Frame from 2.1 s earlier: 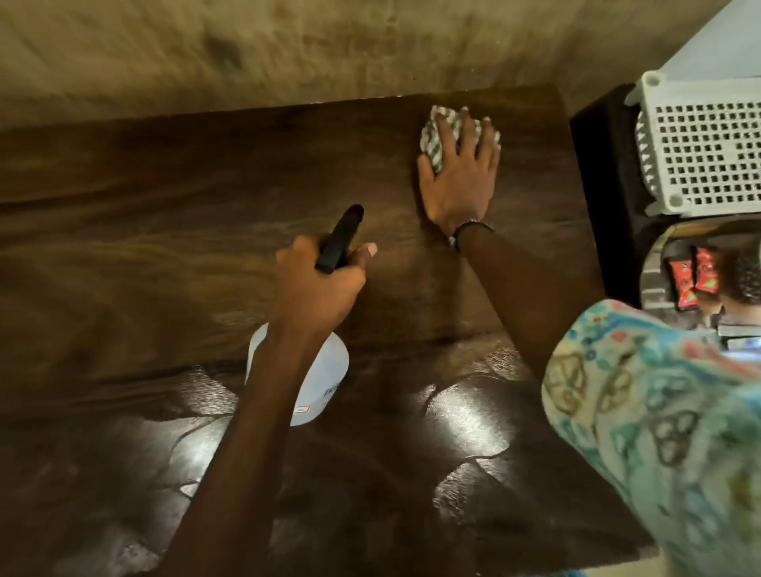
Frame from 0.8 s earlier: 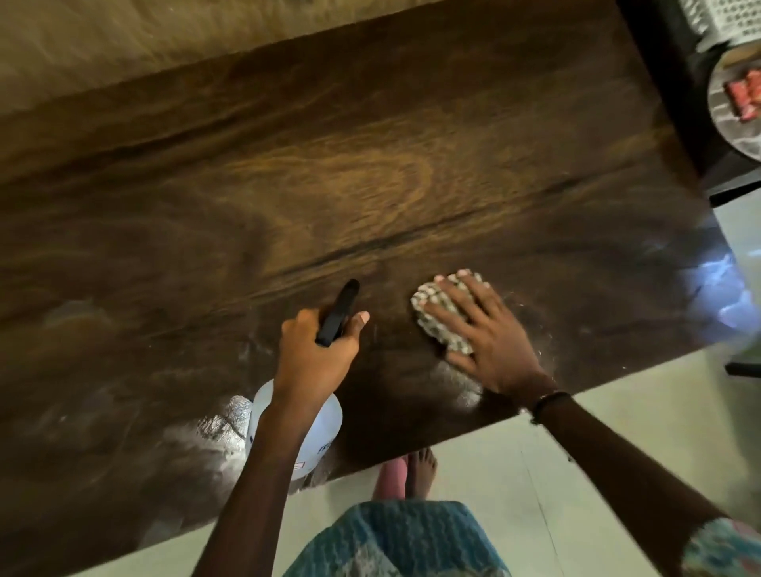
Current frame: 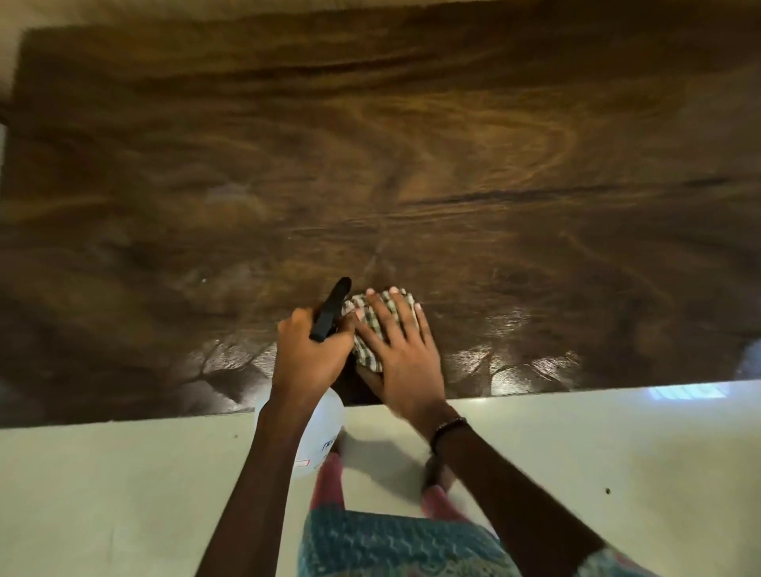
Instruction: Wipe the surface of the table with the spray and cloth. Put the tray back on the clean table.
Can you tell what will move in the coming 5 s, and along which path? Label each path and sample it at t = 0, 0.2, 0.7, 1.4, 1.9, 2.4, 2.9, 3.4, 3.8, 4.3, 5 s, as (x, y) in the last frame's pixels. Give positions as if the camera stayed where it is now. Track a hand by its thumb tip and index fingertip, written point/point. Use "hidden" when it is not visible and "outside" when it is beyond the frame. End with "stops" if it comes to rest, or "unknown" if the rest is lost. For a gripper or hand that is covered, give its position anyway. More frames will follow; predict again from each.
white spray bottle with black trigger: (309, 401) (248, 370) (91, 296) outside outside outside outside outside outside outside outside
checkered cloth: (380, 326) (362, 241) (224, 148) (273, 233) (134, 217) (46, 272) (138, 241) (105, 333) (93, 342) (65, 349) (76, 357)
left hand: (358, 310)/(345, 331) (301, 273)/(294, 295) (130, 197)/(124, 223) (29, 263)/(26, 285) (2, 275)/(14, 296) outside outside outside outside outside (433, 193)/(417, 153)
right hand: (358, 356)/(358, 309) (338, 269)/(340, 224) (187, 168)/(195, 125) (238, 256)/(250, 209) (101, 244)/(101, 203) (5, 338)/(1, 302) (109, 269)/(99, 223) (57, 368)/(68, 314) (28, 382)/(60, 328) (37, 397)/(42, 337) (475, 256)/(466, 177)

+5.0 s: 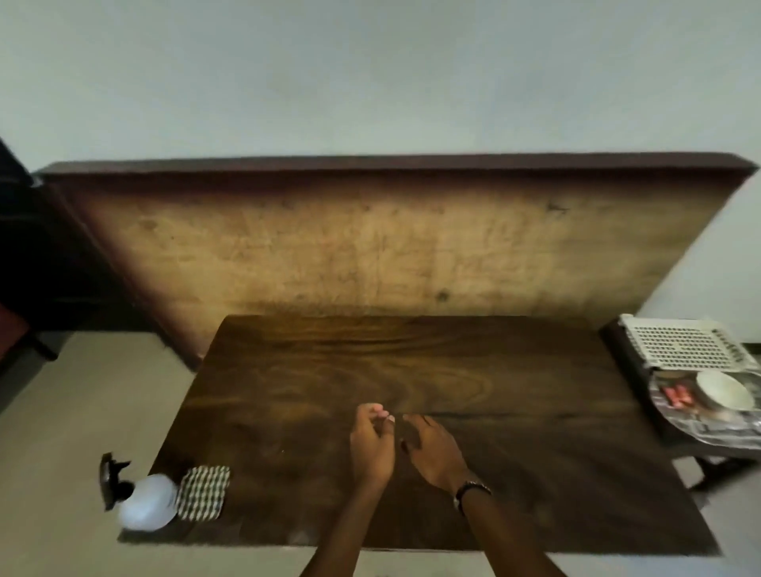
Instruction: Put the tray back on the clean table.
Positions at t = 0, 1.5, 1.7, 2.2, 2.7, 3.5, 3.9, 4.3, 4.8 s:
patterned serving tray with dishes: (711, 408) (711, 408) (721, 415) (712, 426) (701, 435) (588, 450) (513, 461) (455, 439) (411, 420)
left hand: (389, 420)/(385, 410) (691, 380)/(697, 378) (674, 385)/(656, 379) (666, 405)/(662, 400) (646, 416)/(630, 410) (532, 462)/(510, 454) (438, 491)/(418, 486) (375, 455)/(377, 449) (336, 416)/(341, 417)
right hand: (405, 440)/(405, 413) outside outside outside outside (704, 447)/(689, 427) (630, 463)/(616, 441) (544, 436)/(537, 420) (485, 420)/(485, 409)

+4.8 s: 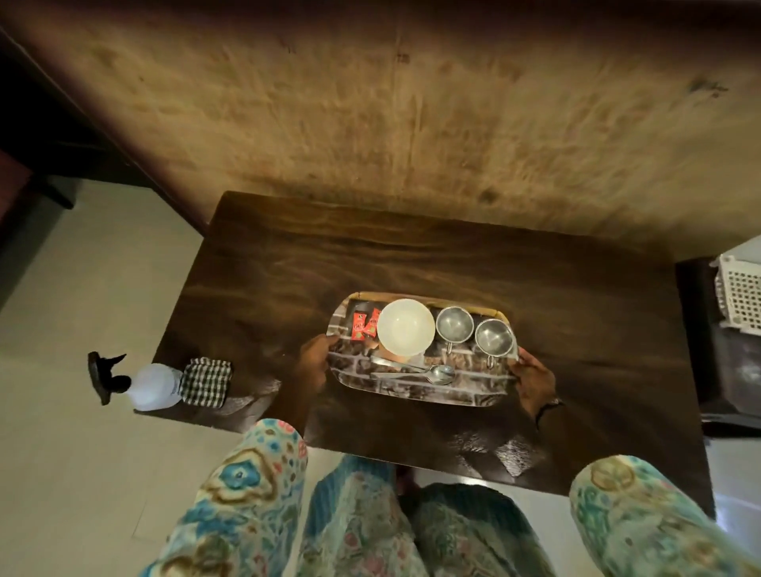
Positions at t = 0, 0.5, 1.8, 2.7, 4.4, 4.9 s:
patterned serving tray with dishes: (422, 350) (410, 327) (422, 324) stops
left hand: (338, 340)/(343, 341) (345, 309)/(350, 311) (421, 312)/(421, 299) (584, 362)/(580, 343) unknown
right hand: (507, 368)/(510, 353) (478, 344)/(483, 334) (505, 331)/(492, 323) (686, 369)/(656, 357) (200, 385)/(210, 352) (203, 383)/(207, 366)

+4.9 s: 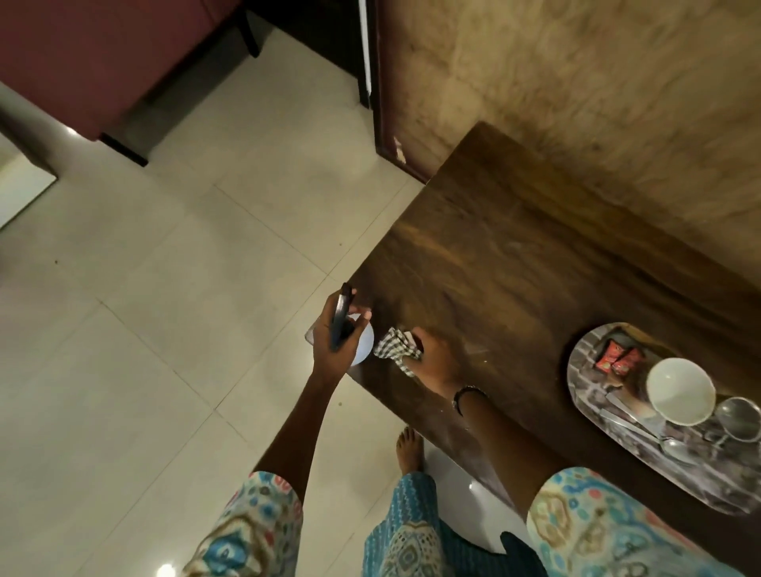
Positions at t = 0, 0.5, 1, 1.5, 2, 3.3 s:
white spray bottle with black trigger: hidden (502, 444) outside outside outside outside
checkered cloth: (398, 349) (603, 428) outside outside outside outside
right hand: (403, 357)/(407, 336) (604, 439)/(622, 410) outside outside outside outside

